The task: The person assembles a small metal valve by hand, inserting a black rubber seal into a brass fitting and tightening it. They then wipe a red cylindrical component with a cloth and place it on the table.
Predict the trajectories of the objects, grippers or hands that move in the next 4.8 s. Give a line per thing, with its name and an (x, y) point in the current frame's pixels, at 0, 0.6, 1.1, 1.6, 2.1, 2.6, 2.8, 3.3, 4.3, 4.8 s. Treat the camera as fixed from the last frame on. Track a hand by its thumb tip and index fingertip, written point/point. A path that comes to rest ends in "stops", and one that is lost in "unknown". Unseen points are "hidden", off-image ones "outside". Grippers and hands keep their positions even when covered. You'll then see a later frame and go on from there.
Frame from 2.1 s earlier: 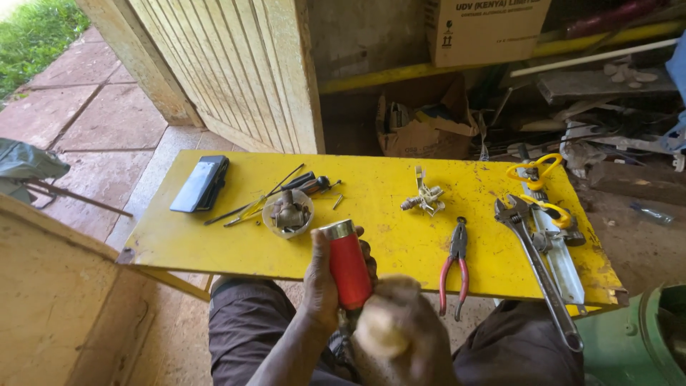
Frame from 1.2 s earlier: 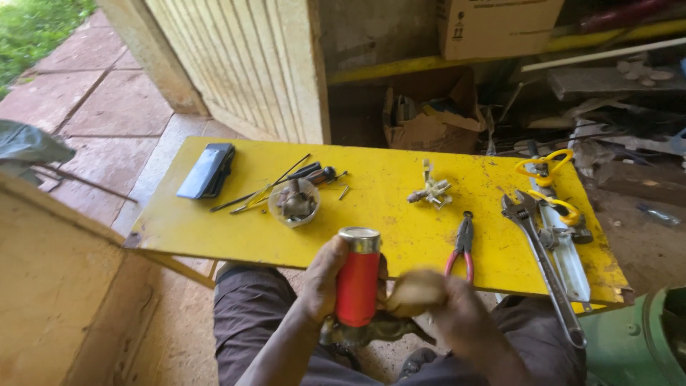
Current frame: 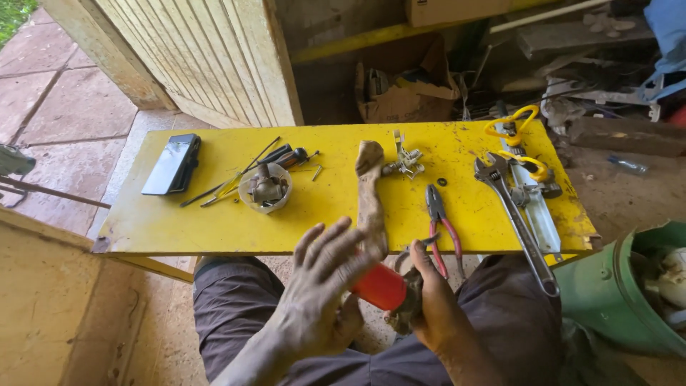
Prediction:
red cylinder with brass end: (377, 285) (361, 295) (354, 276) (354, 276) (355, 279) (357, 277) (363, 282) (354, 287) (338, 294) (341, 309)
metal sprinkler head with paddle arm: (411, 295) (385, 237) (405, 226) (404, 239) (403, 246) (405, 243) (407, 245) (405, 248) (403, 252) (365, 273)
left hand: (347, 307)/(375, 252) (349, 315)/(353, 283) (323, 298)/(335, 247) (327, 272)/(325, 244) (330, 269)/(326, 240) (341, 282)/(333, 239) (341, 282)/(348, 256) (333, 275)/(341, 262) (330, 262)/(341, 282) (339, 265)/(356, 294)
right hand: (416, 240)/(394, 262) (370, 244)/(370, 260) (412, 224)/(385, 228) (414, 227)/(391, 231) (413, 233)/(391, 235) (415, 233)/(393, 233) (416, 235)/(391, 237) (416, 234)/(390, 237) (428, 231)/(382, 245) (383, 249)/(346, 269)

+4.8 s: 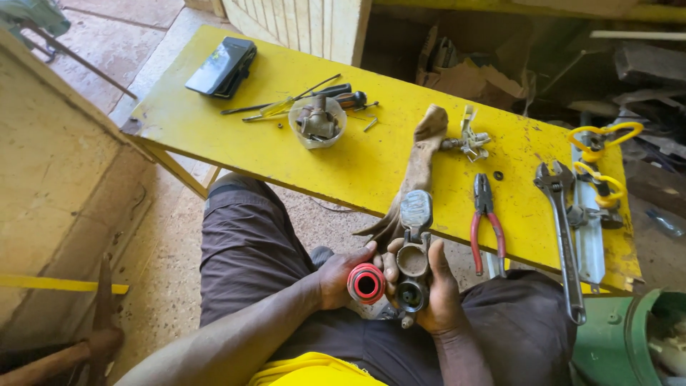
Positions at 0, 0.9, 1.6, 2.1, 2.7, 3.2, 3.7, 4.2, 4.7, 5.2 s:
metal sprinkler head with paddle arm: (413, 258) (405, 263) (404, 262) (403, 261) (401, 263) (399, 263) (399, 261) (397, 262) (398, 260) (412, 181)
left hand: (376, 239)/(386, 274) (373, 245)/(379, 269) (375, 250)/(388, 282) (374, 249)/(380, 279) (374, 249)/(377, 277) (368, 242)/(374, 265) (369, 246)/(372, 269) (370, 246)/(375, 271) (367, 242)/(374, 267) (368, 232)/(373, 276)
right hand: (441, 241)/(392, 247) (434, 247)/(388, 255) (431, 246)/(387, 254) (431, 246)/(386, 254) (429, 247)/(382, 253) (426, 247)/(380, 254) (425, 246)/(378, 252) (424, 246)/(378, 252) (424, 243)/(377, 249) (428, 167)/(402, 169)

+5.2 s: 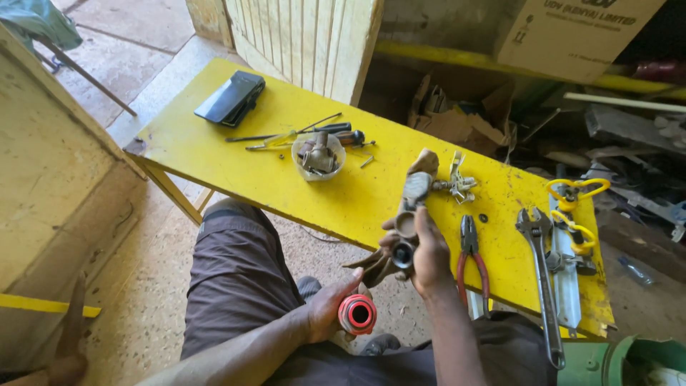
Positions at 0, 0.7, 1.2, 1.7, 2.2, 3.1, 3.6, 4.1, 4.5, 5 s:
red cylinder with brass end: (357, 313) (361, 313) (357, 314) (371, 310) (373, 310) (376, 316) (367, 317) (368, 309) (371, 307) (373, 305)
metal sprinkler head with paddle arm: (406, 223) (393, 187) (388, 202) stops
left hand: (361, 268)/(364, 312) (364, 266)/(370, 305) (360, 268)/(366, 310) (364, 286)/(374, 298) (355, 282)/(366, 275) (357, 278)/(369, 273) (358, 269)/(358, 282) (348, 265)/(345, 277) (347, 267)/(348, 272) (352, 279)/(345, 271)
right hand: (421, 211)/(396, 210) (393, 184)/(401, 181) (406, 250)/(399, 245) (361, 312)/(367, 288) (370, 309)/(363, 283) (376, 308)/(360, 295) (363, 328)/(360, 288) (367, 326)/(362, 287) (372, 321)/(364, 285) (371, 318)/(368, 283)

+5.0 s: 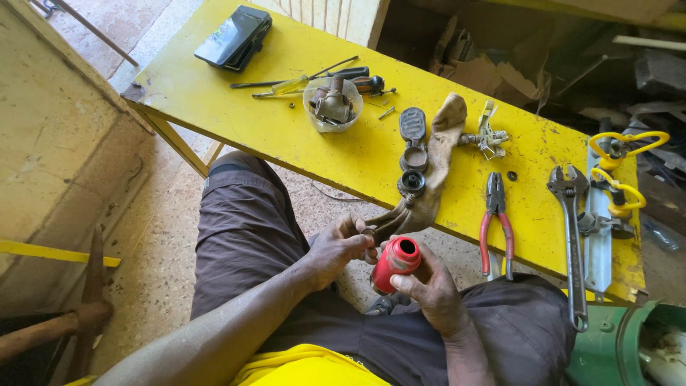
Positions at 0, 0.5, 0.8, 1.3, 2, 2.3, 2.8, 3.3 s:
thin black seal ring: hidden hidden hidden hidden hidden (376, 252) (363, 264) (369, 247)
left hand: (372, 239)/(365, 231) (368, 248)/(388, 236) (379, 243)/(388, 240) (373, 269)/(378, 260) (378, 275)/(377, 264) (385, 273)/(377, 268) (375, 254)/(383, 240) (370, 244)/(377, 239)

